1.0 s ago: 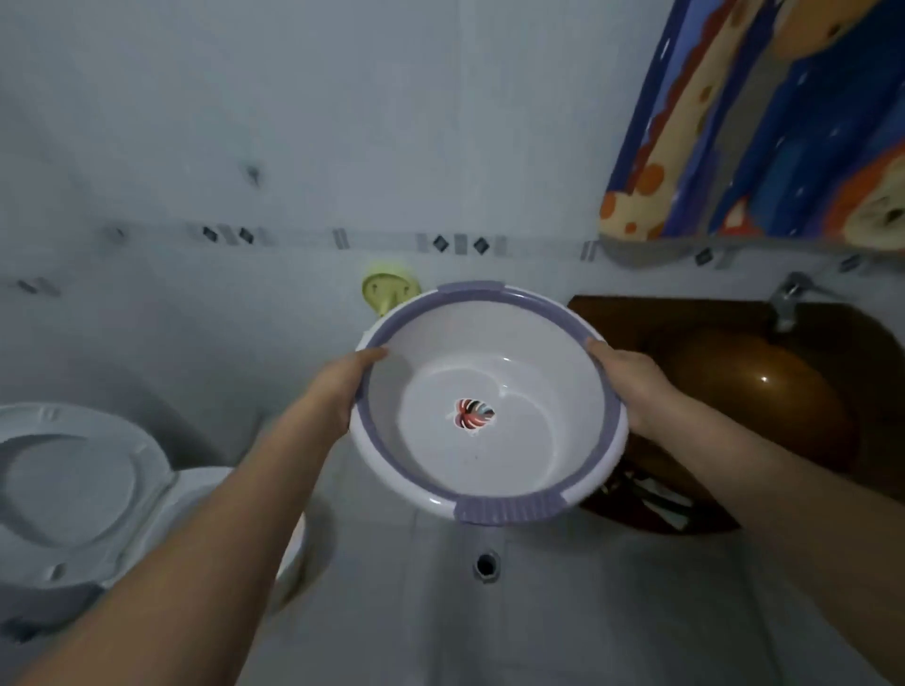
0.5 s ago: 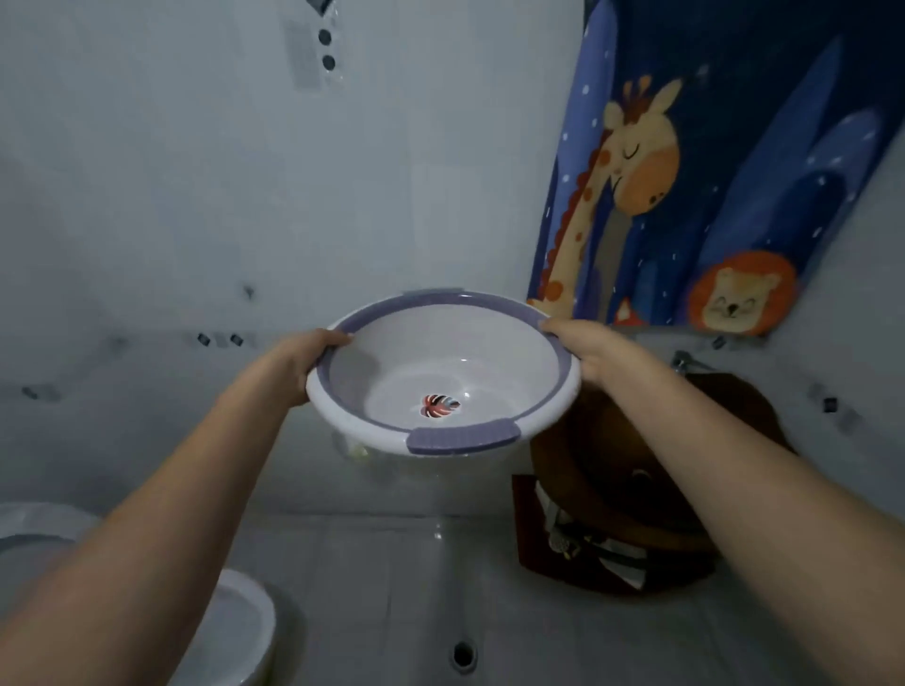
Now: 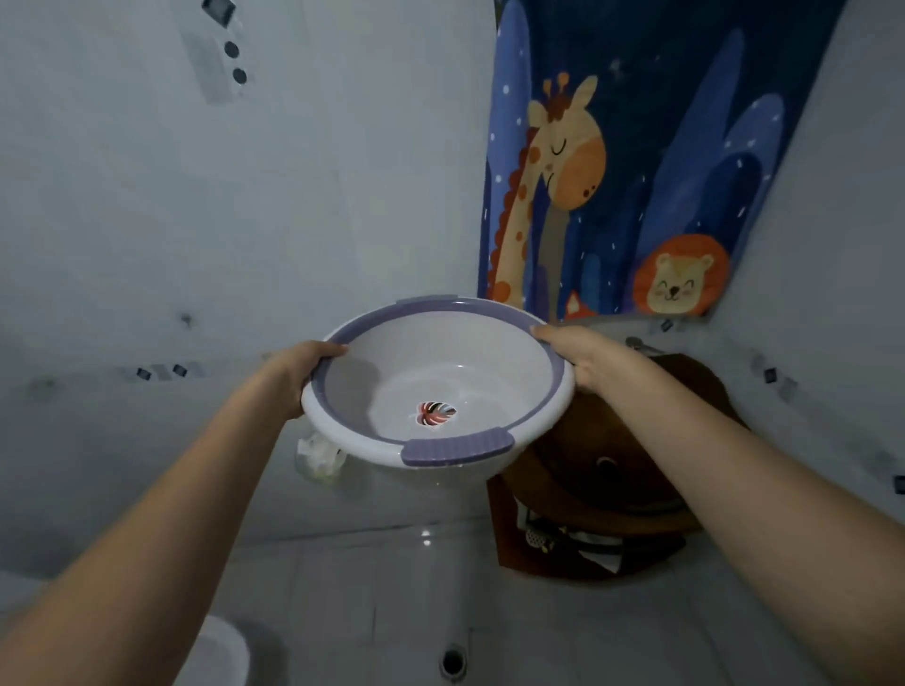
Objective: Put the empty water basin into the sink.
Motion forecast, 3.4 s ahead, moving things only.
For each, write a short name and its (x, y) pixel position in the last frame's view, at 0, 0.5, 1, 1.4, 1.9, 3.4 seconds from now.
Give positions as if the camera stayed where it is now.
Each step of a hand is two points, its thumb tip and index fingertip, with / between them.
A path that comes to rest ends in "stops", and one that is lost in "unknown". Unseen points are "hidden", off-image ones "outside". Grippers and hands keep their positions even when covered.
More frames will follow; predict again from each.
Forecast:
white plastic basin with purple rim: (438, 386) (583, 399) (627, 405) (599, 389) (584, 395) (620, 437)
left hand: (348, 352)/(346, 366) (500, 356)/(491, 367) (558, 361)/(544, 371) (540, 354)/(535, 360) (527, 365)/(518, 377) (569, 436)/(558, 438)
right hand: (523, 330)/(521, 340) (676, 348)/(668, 358) (709, 362)/(701, 381) (666, 354)/(661, 369) (640, 364)/(637, 380) (673, 424)/(681, 435)

